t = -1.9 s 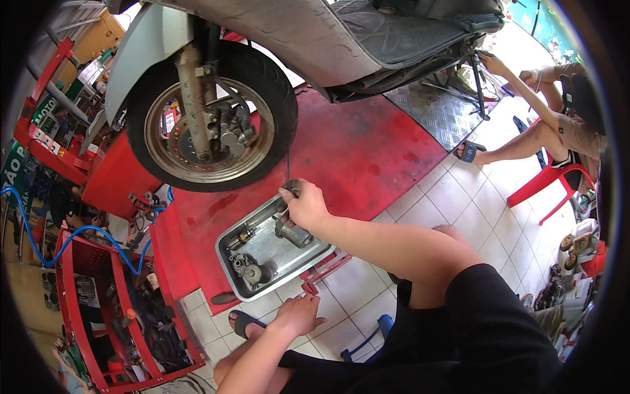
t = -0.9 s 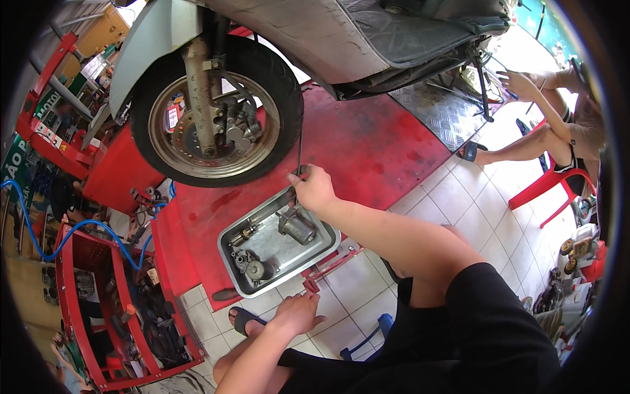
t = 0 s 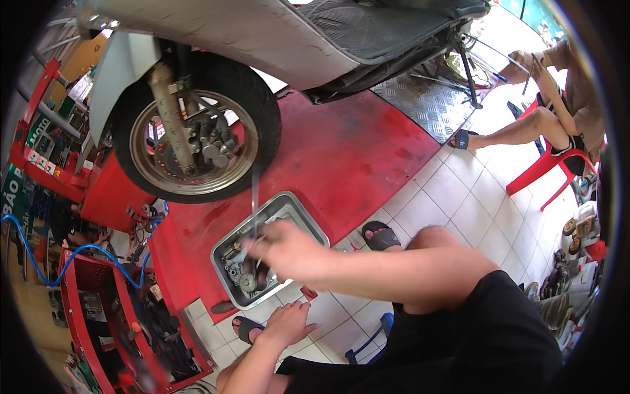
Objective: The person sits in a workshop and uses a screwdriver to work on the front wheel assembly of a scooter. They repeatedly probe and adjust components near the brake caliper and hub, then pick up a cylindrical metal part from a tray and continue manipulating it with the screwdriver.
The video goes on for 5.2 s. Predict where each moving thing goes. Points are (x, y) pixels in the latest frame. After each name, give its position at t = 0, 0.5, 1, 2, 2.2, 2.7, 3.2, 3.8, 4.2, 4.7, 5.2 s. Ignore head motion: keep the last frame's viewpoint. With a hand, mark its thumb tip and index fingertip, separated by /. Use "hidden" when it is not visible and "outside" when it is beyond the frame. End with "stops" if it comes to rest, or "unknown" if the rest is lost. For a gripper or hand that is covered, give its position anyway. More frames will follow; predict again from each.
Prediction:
long thin screwdriver: (255, 222) hidden hidden hidden hidden (301, 258) (296, 220) (303, 220) (302, 232) (292, 241) (276, 239)
left hand: (317, 325)/(306, 305) (331, 290)/(336, 290) (343, 283)/(339, 279) (336, 285)/(311, 277) (329, 301)/(319, 302) (337, 327)/(325, 307) (331, 328)/(320, 311) (334, 330)/(320, 311) (331, 327)/(320, 311) (327, 327)/(315, 310) (320, 315)/(311, 296)
right hand: (245, 241)/(249, 250) (320, 322)/(322, 312) (330, 320)/(329, 312) (330, 321)/(329, 315) (345, 311)/(342, 306) (329, 252)/(325, 243) (308, 217)/(328, 208) (312, 213)/(329, 204) (310, 223)/(327, 213) (307, 226)/(322, 214) (293, 225)/(306, 219)

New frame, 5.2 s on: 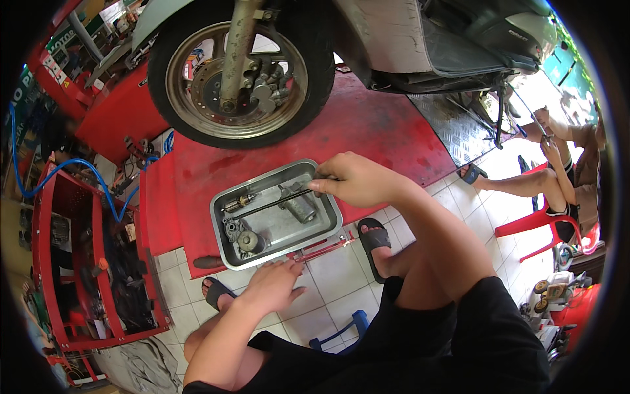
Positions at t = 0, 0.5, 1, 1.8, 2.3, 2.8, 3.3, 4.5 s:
long thin screwdriver: (290, 198) (305, 135) (284, 124) (267, 213) (254, 251) (256, 250) (278, 238) (273, 261)
cylindrical metal starter motor: (298, 204) (298, 204) (271, 195) (219, 231) (215, 243) (220, 243) (219, 245) (233, 243)
left hand: (304, 290)/(298, 268) (298, 206)/(270, 192) (294, 193)/(277, 190) (172, 214)/(221, 198) (177, 220)/(211, 212) (179, 221)/(218, 212) (174, 226)/(220, 217) (205, 220)/(227, 213)
right hand: (314, 188)/(324, 187) (325, 139)/(332, 146) (309, 148)/(308, 149) (285, 224)/(292, 239) (270, 259)/(283, 269) (270, 260)/(279, 263) (288, 235)/(258, 239) (270, 256)/(267, 272)

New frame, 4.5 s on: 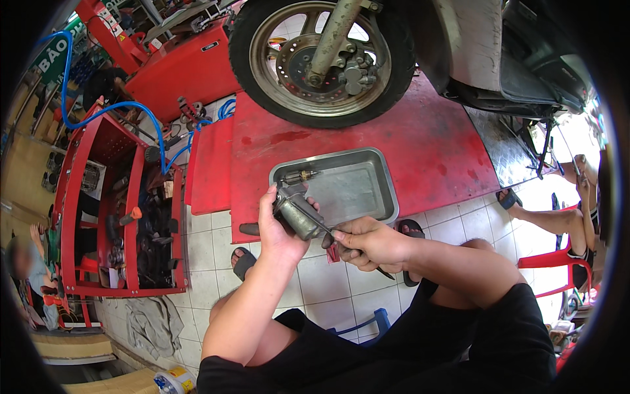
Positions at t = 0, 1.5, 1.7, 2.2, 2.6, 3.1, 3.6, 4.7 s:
long thin screwdriver: (337, 237) (351, 248) (347, 249) (343, 246) (350, 246) stops
cylindrical metal starter motor: (297, 214) (317, 218) (317, 215) (315, 212) (325, 209) (325, 210) (323, 210) (328, 209)
left hand: (272, 186)/(294, 184) (297, 187)/(312, 188) (295, 185)/(312, 184) (295, 180)/(314, 183) (306, 175)/(326, 182) (307, 175)/(329, 183) (306, 176)/(327, 184) (311, 172)/(331, 181)
right hand: (335, 232)/(327, 248) (346, 265)/(339, 257) (350, 266)/(338, 260) (344, 262)/(336, 257) (353, 255)/(344, 250) (360, 264)/(347, 258) (359, 268)/(348, 261) (359, 261)/(348, 255)

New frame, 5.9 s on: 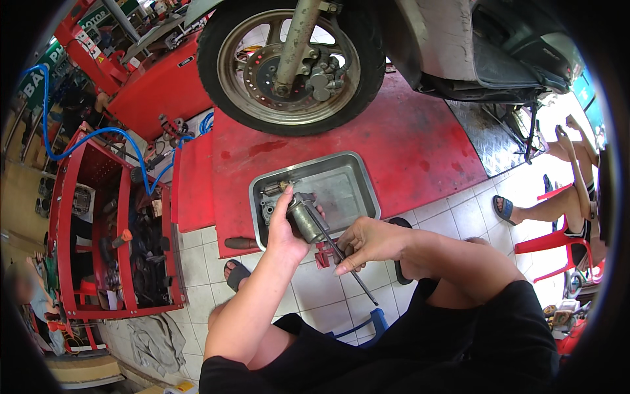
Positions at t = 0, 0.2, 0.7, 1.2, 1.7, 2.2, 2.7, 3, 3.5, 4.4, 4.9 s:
long thin screwdriver: (339, 252) (336, 254) (338, 252) (338, 251) (340, 251) (371, 233) (371, 194) (368, 186) (373, 191) (380, 177) (384, 187)
cylindrical metal starter motor: (306, 219) (307, 220) (308, 219) (309, 219) (310, 218) (323, 204) (300, 216) (289, 231) (268, 236) (271, 236) (274, 236)
left hand: (286, 186)/(306, 190) (287, 187)/(305, 190) (286, 185)/(307, 190) (288, 184)/(310, 192) (292, 184)/(308, 191) (328, 177)/(317, 182) (291, 181)/(300, 191) (276, 195)/(290, 205) (256, 203)/(264, 208) (258, 202)/(270, 206) (262, 202)/(274, 209)
right hand: (340, 270)/(335, 261) (340, 270)/(331, 263) (345, 268)/(334, 264) (343, 266)/(329, 257) (343, 262)/(331, 253) (378, 245)/(371, 232) (383, 207)/(381, 202) (367, 196)/(366, 194) (377, 203)/(372, 196) (376, 185)/(374, 182) (381, 201)/(376, 194)

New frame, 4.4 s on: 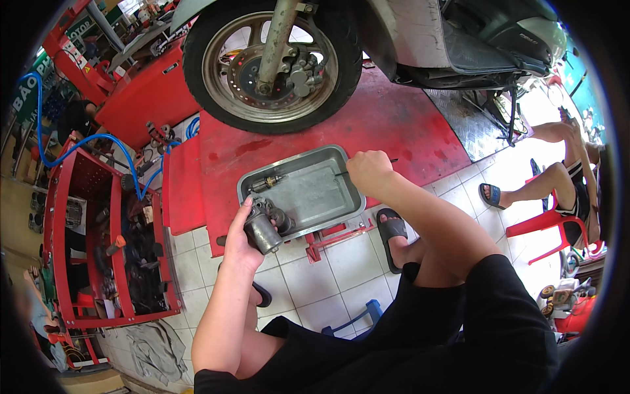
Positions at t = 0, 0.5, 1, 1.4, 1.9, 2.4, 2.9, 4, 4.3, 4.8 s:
long thin screwdriver: (364, 167) (368, 177) (360, 186) (373, 185) (373, 187) (379, 186) (347, 182) (310, 215) (297, 232) (291, 236)
cylindrical metal starter motor: (261, 230) (263, 230) (267, 228) (269, 228) (270, 228) (273, 226) (268, 214) (259, 218) (259, 220) (249, 222)
left hand: (246, 198)/(258, 202) (250, 198)/(263, 204) (254, 196)/(265, 203) (255, 195)/(267, 203) (257, 193)/(271, 202) (255, 193)/(269, 202) (250, 191)/(259, 189) (221, 192)/(252, 190) (224, 191)/(254, 191) (217, 195)/(243, 194)
right hand: (360, 176)/(359, 173) (366, 190)/(361, 184) (359, 195)/(354, 189) (369, 194)/(366, 189) (372, 199)/(365, 193) (381, 192)/(375, 186) (357, 184)/(358, 181) (324, 217)/(318, 224) (308, 236)/(302, 248) (304, 241)/(302, 257)

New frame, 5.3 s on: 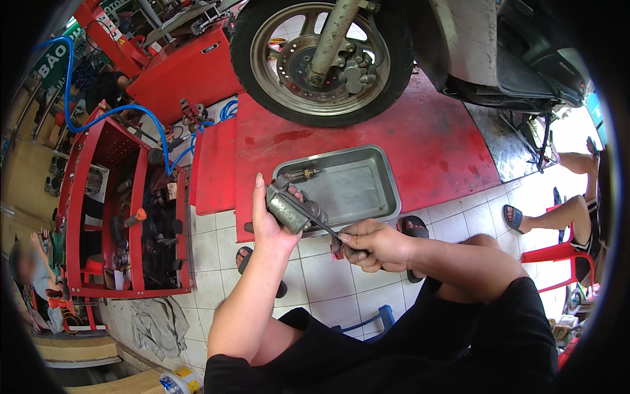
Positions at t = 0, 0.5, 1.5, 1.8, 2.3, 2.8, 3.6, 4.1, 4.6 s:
long thin screwdriver: (329, 230) (332, 231) (363, 203) (368, 223) (386, 224) (395, 223) (390, 226) (391, 223) (391, 229)
cylindrical metal starter motor: (286, 209) (289, 207) (319, 189) (335, 188) (350, 191) (355, 196) (358, 197) (360, 197) (365, 200)
left hand: (255, 175)/(284, 177) (257, 174)/(288, 175) (294, 158)/(308, 163) (321, 154)/(335, 163) (339, 155)/(354, 167) (343, 159)/(357, 171) (346, 162)/(358, 174) (351, 161)/(361, 174) (357, 163)/(365, 177)
right hand: (343, 236)/(338, 252) (343, 236)/(338, 252) (376, 216)/(372, 212) (379, 234)/(370, 233) (384, 240)/(388, 240) (394, 248)/(398, 239) (386, 238)/(379, 236) (391, 236)/(383, 231) (393, 239)/(384, 230)

